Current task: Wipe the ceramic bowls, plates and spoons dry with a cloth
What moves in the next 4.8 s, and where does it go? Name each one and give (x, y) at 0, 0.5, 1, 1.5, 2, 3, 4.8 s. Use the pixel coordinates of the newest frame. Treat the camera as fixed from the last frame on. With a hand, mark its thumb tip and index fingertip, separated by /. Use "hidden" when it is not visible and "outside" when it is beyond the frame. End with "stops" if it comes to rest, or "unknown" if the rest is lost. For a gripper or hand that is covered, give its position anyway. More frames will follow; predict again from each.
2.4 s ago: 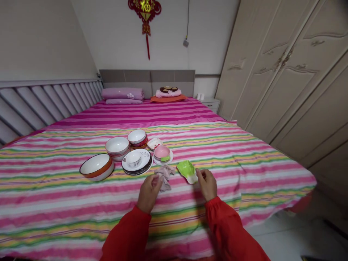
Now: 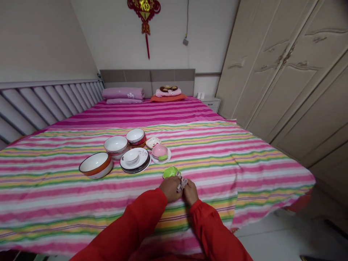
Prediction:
pale pinkish-grey cloth: (182, 184) (178, 185) (157, 167) (173, 173) (158, 181) (184, 182) (189, 186)
green and white leaf-shaped dish: (171, 174) (172, 175) (172, 180) (173, 183) (170, 183) (176, 177) hidden
left hand: (181, 191)/(182, 186) (178, 189)/(178, 187) (160, 174)/(164, 171) (168, 174)/(173, 170) (160, 181)/(160, 183) (180, 190)/(186, 178) (183, 194)/(190, 186)
right hand: (182, 181)/(180, 183) (180, 179)/(177, 177) (179, 181)/(176, 177) (179, 181)/(175, 179) (175, 183)/(172, 180) (180, 180)/(175, 190) unknown

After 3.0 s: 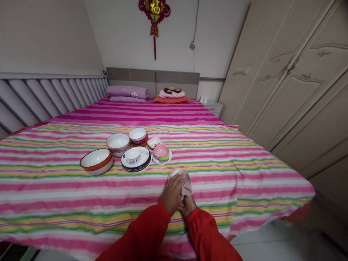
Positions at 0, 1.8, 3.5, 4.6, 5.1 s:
pale pinkish-grey cloth: (184, 184) (189, 189) (184, 197) (160, 174) (182, 192)
green and white leaf-shaped dish: (177, 178) hidden hidden (177, 186) (177, 183)
left hand: (180, 192)/(187, 180) (183, 196)/(190, 189) (179, 201)/(184, 187) (170, 176)/(168, 172) (188, 206)/(187, 189)

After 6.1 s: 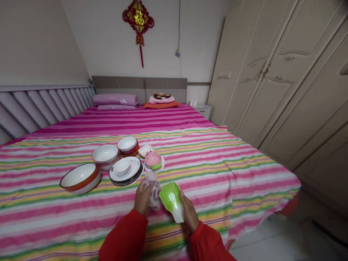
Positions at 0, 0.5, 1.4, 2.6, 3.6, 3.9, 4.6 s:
pale pinkish-grey cloth: (153, 188) (169, 208) (144, 191) (143, 192) (143, 192) (143, 192) (160, 181)
green and white leaf-shaped dish: (172, 200) (177, 195) (214, 161) (216, 165) stops
pink bowl with green leaf handle: (153, 159) (153, 159) (153, 159) (153, 160) (156, 159) (164, 166) (164, 186)
left hand: (156, 183)/(156, 180) (173, 200)/(169, 211) (142, 189)/(140, 184) (141, 186)/(143, 184) (140, 187)/(142, 184) (140, 187)/(142, 183) (160, 180)/(161, 176)
right hand: (180, 191)/(170, 192) (180, 188)/(178, 196) (216, 162)/(215, 161) (154, 165)/(161, 167) (164, 158)/(164, 161) (170, 167)/(174, 172) (170, 179)/(167, 174)

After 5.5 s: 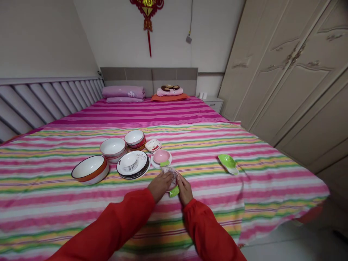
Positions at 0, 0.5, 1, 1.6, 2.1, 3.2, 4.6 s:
pale pinkish-grey cloth: (171, 178) (172, 185) (178, 202) (172, 185) (163, 180) (154, 191) (177, 179)
pink bowl with green leaf handle: (172, 183) (169, 181) (168, 182) (169, 180) (170, 184) (164, 181) (177, 185)
left hand: (171, 183)/(175, 180) (169, 186)/(176, 183) (172, 197)/(180, 193) (173, 194)/(180, 189) (161, 183)/(163, 173) (153, 178)/(155, 175) (170, 183)/(177, 172)
right hand: (177, 177)/(174, 171) (176, 177)/(174, 171) (177, 177)/(174, 172) (178, 177)/(175, 172) (176, 179)/(174, 173) (170, 186)/(167, 184) (181, 182)/(182, 189)

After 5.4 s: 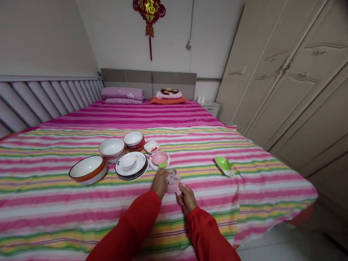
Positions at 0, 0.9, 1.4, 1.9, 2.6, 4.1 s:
pale pinkish-grey cloth: (173, 178) (170, 190) (187, 188) (177, 200) (182, 184) (156, 187)
pink bowl with green leaf handle: (174, 185) (174, 182) (172, 182) (173, 183) (177, 192) (168, 188)
left hand: (166, 182)/(174, 176) (167, 196)/(167, 184) (186, 189)/(190, 185) (169, 202)/(176, 195) (178, 184)/(182, 184) (162, 183)/(160, 182)
right hand: (180, 182)/(180, 190) (182, 181)/(182, 190) (191, 180)/(181, 184) (184, 181)/(181, 189) (180, 186)/(178, 190) (177, 191)/(181, 194)

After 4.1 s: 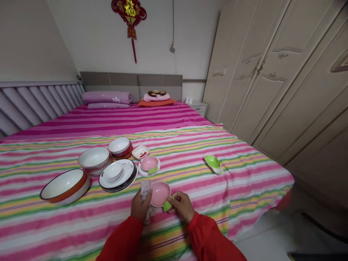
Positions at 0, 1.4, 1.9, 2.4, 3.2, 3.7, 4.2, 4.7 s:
pale pinkish-grey cloth: (146, 196) (147, 191) (147, 194) (147, 196) (145, 190) (151, 188) (155, 186) (160, 185)
pink bowl with green leaf handle: (159, 194) hidden (204, 150) stops
pink bowl with green leaf handle: (150, 164) (150, 164) (150, 164) (153, 171) (159, 184) (164, 188) (162, 188) (160, 187)
left hand: (152, 191)/(150, 189) (153, 191)/(150, 200) unknown

